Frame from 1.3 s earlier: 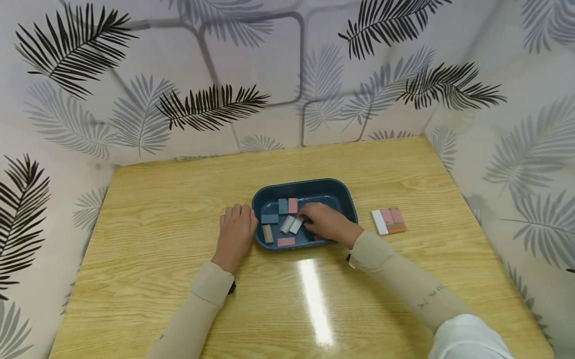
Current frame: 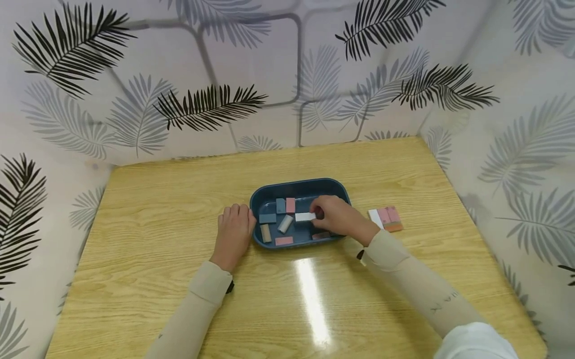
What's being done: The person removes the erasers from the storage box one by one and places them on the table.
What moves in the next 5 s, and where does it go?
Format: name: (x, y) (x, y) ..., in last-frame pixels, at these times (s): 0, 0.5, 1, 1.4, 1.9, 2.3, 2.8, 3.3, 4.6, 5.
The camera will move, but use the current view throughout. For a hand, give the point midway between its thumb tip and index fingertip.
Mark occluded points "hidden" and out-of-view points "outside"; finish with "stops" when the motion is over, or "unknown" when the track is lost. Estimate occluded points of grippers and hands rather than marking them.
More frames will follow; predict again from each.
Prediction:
white eraser: (305, 216) (334, 198) (376, 194) (401, 204) (402, 211) stops
right hand: (311, 214) (338, 203) (375, 200) (397, 208) (398, 215) (398, 216) (398, 217) (393, 202) (318, 231) (317, 231)

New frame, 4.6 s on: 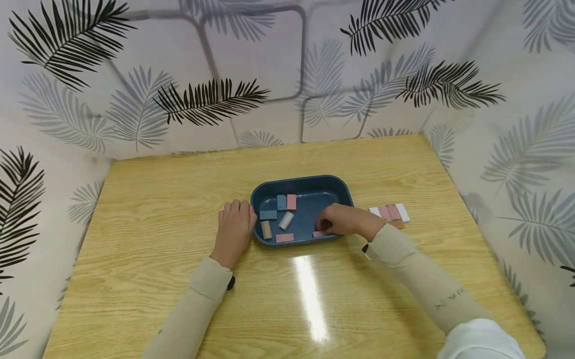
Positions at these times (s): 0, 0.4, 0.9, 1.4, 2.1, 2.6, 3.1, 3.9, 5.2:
dusty pink eraser: (321, 233) (318, 232) (320, 219) (360, 204) (413, 203) (411, 209) stops
right hand: (319, 229) (318, 228) (322, 217) (355, 202) (405, 202) (405, 207) (404, 208) (398, 200) (291, 213)

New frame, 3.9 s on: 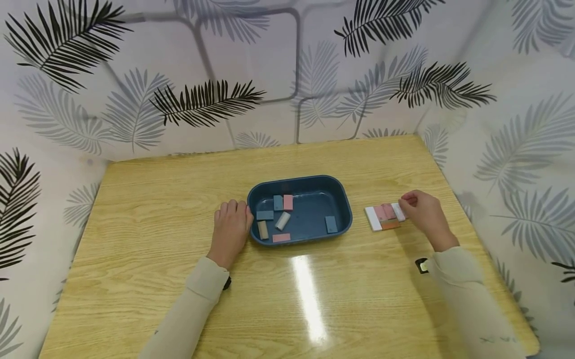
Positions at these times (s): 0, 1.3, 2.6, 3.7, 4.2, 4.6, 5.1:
translucent whitish eraser: (282, 220) (285, 217) (291, 212) (363, 199) (409, 195) (415, 201) (413, 202)
right hand: (393, 199) (288, 213) (294, 210) (361, 200) (403, 198) (407, 202) (407, 202)

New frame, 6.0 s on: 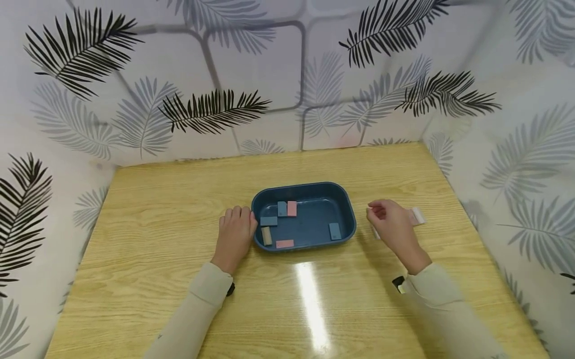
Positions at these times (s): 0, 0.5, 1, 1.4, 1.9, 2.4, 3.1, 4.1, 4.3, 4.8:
blue eraser: (335, 231) (335, 231) hidden hidden hidden (325, 226) (355, 202) (366, 217) (365, 217) (363, 220)
right hand: (364, 206) (332, 216) (330, 223) (330, 223) (330, 222) (327, 224) (351, 200) (363, 215) (362, 216) (360, 220)

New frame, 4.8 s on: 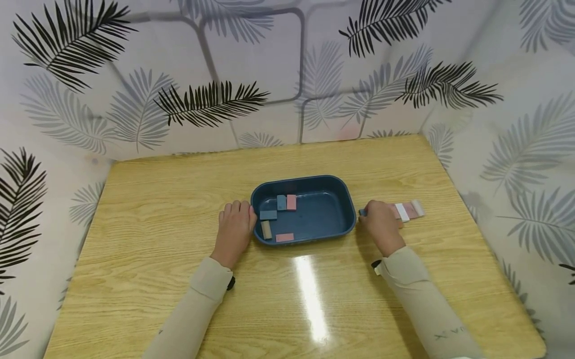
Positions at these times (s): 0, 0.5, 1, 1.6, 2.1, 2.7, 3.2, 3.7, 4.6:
pink eraser: (285, 237) (285, 237) (285, 237) (285, 237) (282, 236) (286, 225) (310, 210) (338, 204) (363, 208)
right hand: (359, 214) (360, 198) (316, 218) (291, 230) (286, 232) (290, 221) (312, 209) (337, 204) (359, 207)

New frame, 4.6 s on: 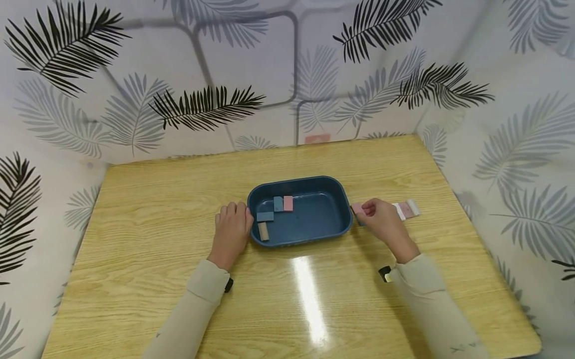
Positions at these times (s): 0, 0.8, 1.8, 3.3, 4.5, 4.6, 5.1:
right hand: (356, 208) (350, 214) (351, 212) (292, 212) (289, 210) (289, 209) (289, 205)

